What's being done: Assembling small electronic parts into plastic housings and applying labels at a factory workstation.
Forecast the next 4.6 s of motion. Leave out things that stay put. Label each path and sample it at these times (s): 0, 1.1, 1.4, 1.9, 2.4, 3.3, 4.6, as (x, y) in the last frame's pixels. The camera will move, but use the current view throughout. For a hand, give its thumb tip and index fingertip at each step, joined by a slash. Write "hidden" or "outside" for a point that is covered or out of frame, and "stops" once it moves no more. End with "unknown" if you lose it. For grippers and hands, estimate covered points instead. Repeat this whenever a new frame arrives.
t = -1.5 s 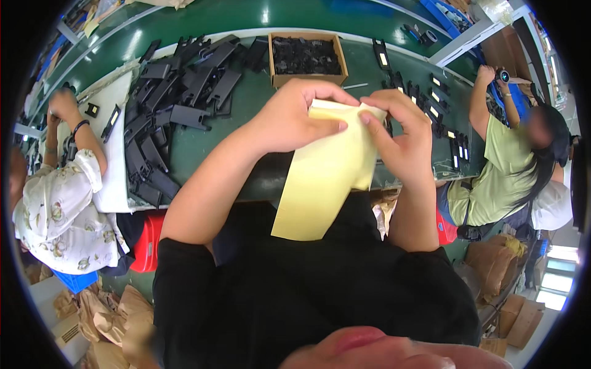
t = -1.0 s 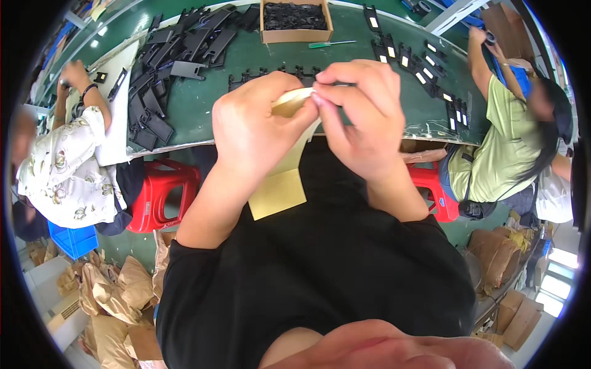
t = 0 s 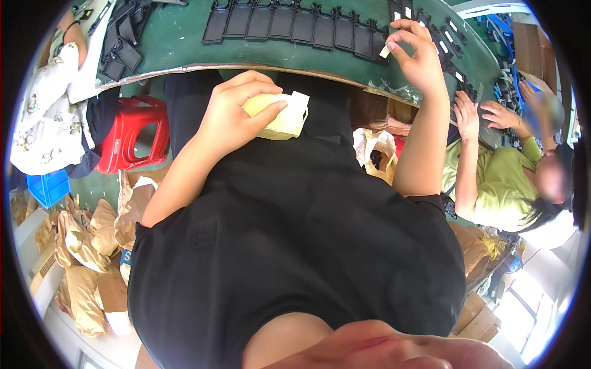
yellow label backing sheet: (279, 115) (286, 113) (291, 112) (278, 86) (221, 104) (274, 105) (269, 101)
left hand: (280, 102)/(278, 91) (296, 115)/(285, 99) (291, 115)/(278, 112) (307, 83)/(297, 61) (307, 100)/(293, 92) (279, 102)/(275, 87) (286, 102)/(271, 86)
right hand: (391, 44)/(391, 40) (300, 105)/(308, 102) (291, 120)/(300, 119) (312, 82)/(315, 88) (300, 99)/(307, 98) (372, 37)/(371, 30) (329, 61)/(328, 57)

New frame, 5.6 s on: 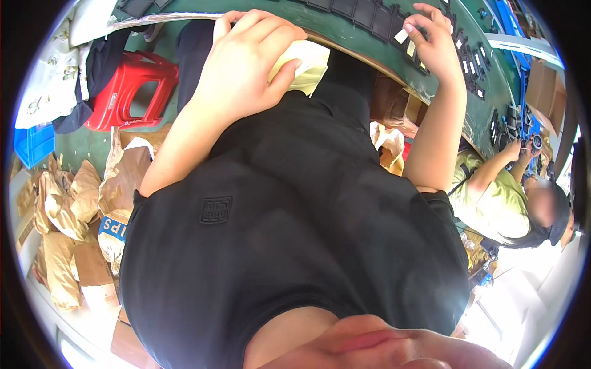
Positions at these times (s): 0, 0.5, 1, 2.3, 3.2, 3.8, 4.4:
yellow label backing sheet: (307, 65) (319, 70) (317, 65) (313, 74) (318, 73) (302, 71) (299, 67)
small white label: hidden hidden hidden (335, 72) (383, 31) (378, 25) (378, 25)
left hand: (289, 57)/(297, 36) (306, 61)/(311, 42) (320, 84)/(324, 23) (328, 67)/(306, 59) (315, 74)/(318, 53) (313, 72)/(309, 60) (308, 66)/(293, 59)
right hand: (411, 30)/(412, 29) (391, 31)/(392, 20) (359, 62)/(351, 53) (350, 70)/(352, 72) (385, 17)/(387, 14) (311, 71)/(319, 67) (298, 82)/(308, 79)

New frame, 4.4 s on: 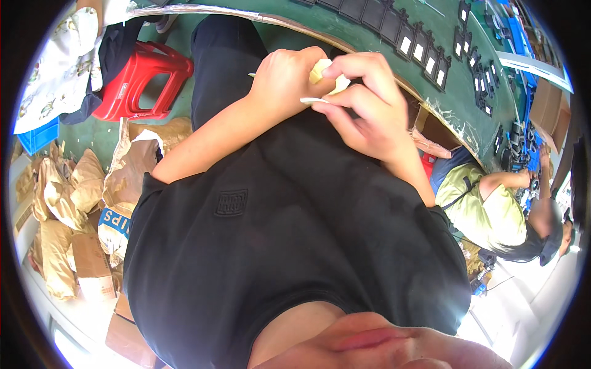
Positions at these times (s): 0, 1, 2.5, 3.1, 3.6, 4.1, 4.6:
yellow label backing sheet: (325, 76) (335, 81) (324, 66) (307, 68) (323, 71) (319, 68) (307, 65)
small white label: (313, 101) (392, 33) hidden (387, 30) stops
small white label: hidden hidden hidden (307, 54) (356, 6) (352, 12) (346, 10)
left hand: (334, 76)/(320, 67) (336, 85)/(326, 57) (333, 71)/(325, 41) (324, 68)/(308, 48) (327, 71)/(308, 53) (322, 68)/(305, 49) (327, 73)/(298, 44)
right hand: (328, 93)/(340, 92) (395, 25)/(395, 18) (377, 9)/(383, 4) (325, 60)/(330, 55) (371, 5)/(373, 3) (364, 4)/(365, 0) (333, 54)/(332, 46)

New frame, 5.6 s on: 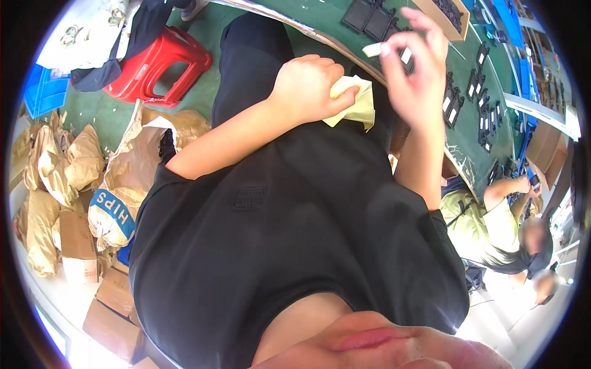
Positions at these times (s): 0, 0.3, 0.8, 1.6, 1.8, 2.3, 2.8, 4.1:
yellow label backing sheet: (353, 101) (351, 99) (348, 99) (341, 106) (339, 106) (344, 103) (339, 100) (378, 117)
small white label: (372, 50) (383, 28) (377, 27) stops
small white label: hidden hidden hidden (339, 87) (340, 87) (362, 28) (352, 19) (356, 15)
left hand: (352, 91)/(329, 84) (346, 89)/(324, 83) (344, 93)/(319, 84) (346, 98)/(319, 89) (344, 97)/(321, 88) (346, 95)/(315, 87) (339, 93)/(310, 85) (381, 120)/(377, 116)
right hand: (383, 51)/(391, 48) (391, 24)/(395, 21) (386, 29)/(390, 22) (355, 90)/(356, 77) (351, 90)/(357, 87) (376, 24)/(378, 22) (360, 16)/(362, 10) (390, 117)/(393, 111)

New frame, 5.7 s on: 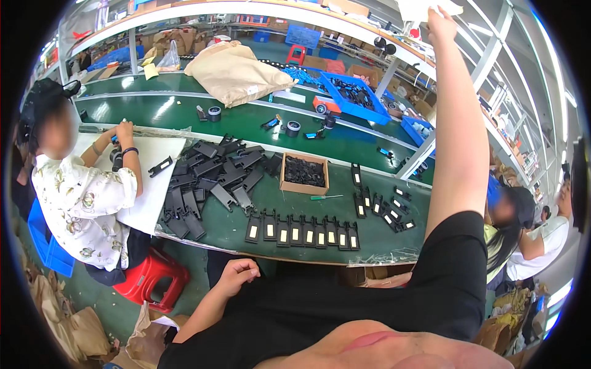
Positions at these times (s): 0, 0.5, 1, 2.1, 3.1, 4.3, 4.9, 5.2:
green-handled screwdriver: (323, 197) (323, 197) (323, 197) (359, 184) (311, 165) (337, 275) (348, 259) (340, 265)
left hand: (255, 270)/(256, 276) (273, 299)/(264, 300) (281, 291)/(272, 292) (296, 261)/(290, 263) (296, 263)/(288, 265) (317, 263)/(327, 268) (319, 260)/(326, 264) (324, 269)/(324, 267)
right hand: (422, 10)/(431, 10) (363, 70)/(356, 55) (337, 193)/(335, 191) (346, 184)/(345, 184) (308, 169)/(310, 166) (331, 276)/(328, 269) (333, 262)/(331, 259) (330, 268)/(328, 264)

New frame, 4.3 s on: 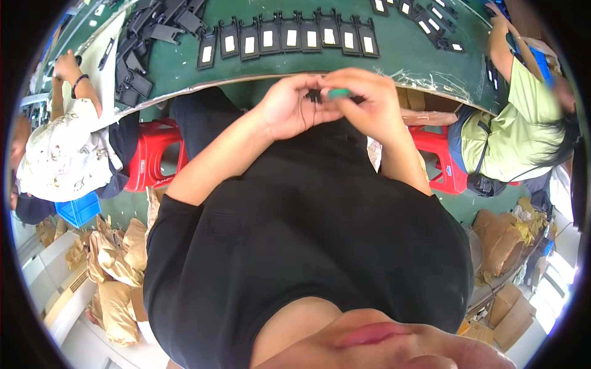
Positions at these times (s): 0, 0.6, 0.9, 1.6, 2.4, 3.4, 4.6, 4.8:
green-handled screwdriver: (339, 94) (359, 69) (346, 78) (323, 90) (378, 23) (373, 32) (393, 32) (391, 35)
handful of small black parts: (314, 95) (302, 92) (304, 86) (303, 91) (302, 97) (297, 93) stops
left hand: (313, 76)/(330, 83) (310, 70)/(327, 76) (322, 84)/(324, 81) (305, 81)/(315, 81) (306, 80)/(320, 83) (295, 75)/(313, 80) stops
right hand: (332, 95)/(326, 84) (337, 74)/(334, 68) (333, 83)/(329, 76) (327, 92)/(318, 78) (376, 28)/(375, 20) (375, 35)/(370, 26) (373, 29)/(392, 36) (375, 29)/(379, 27)

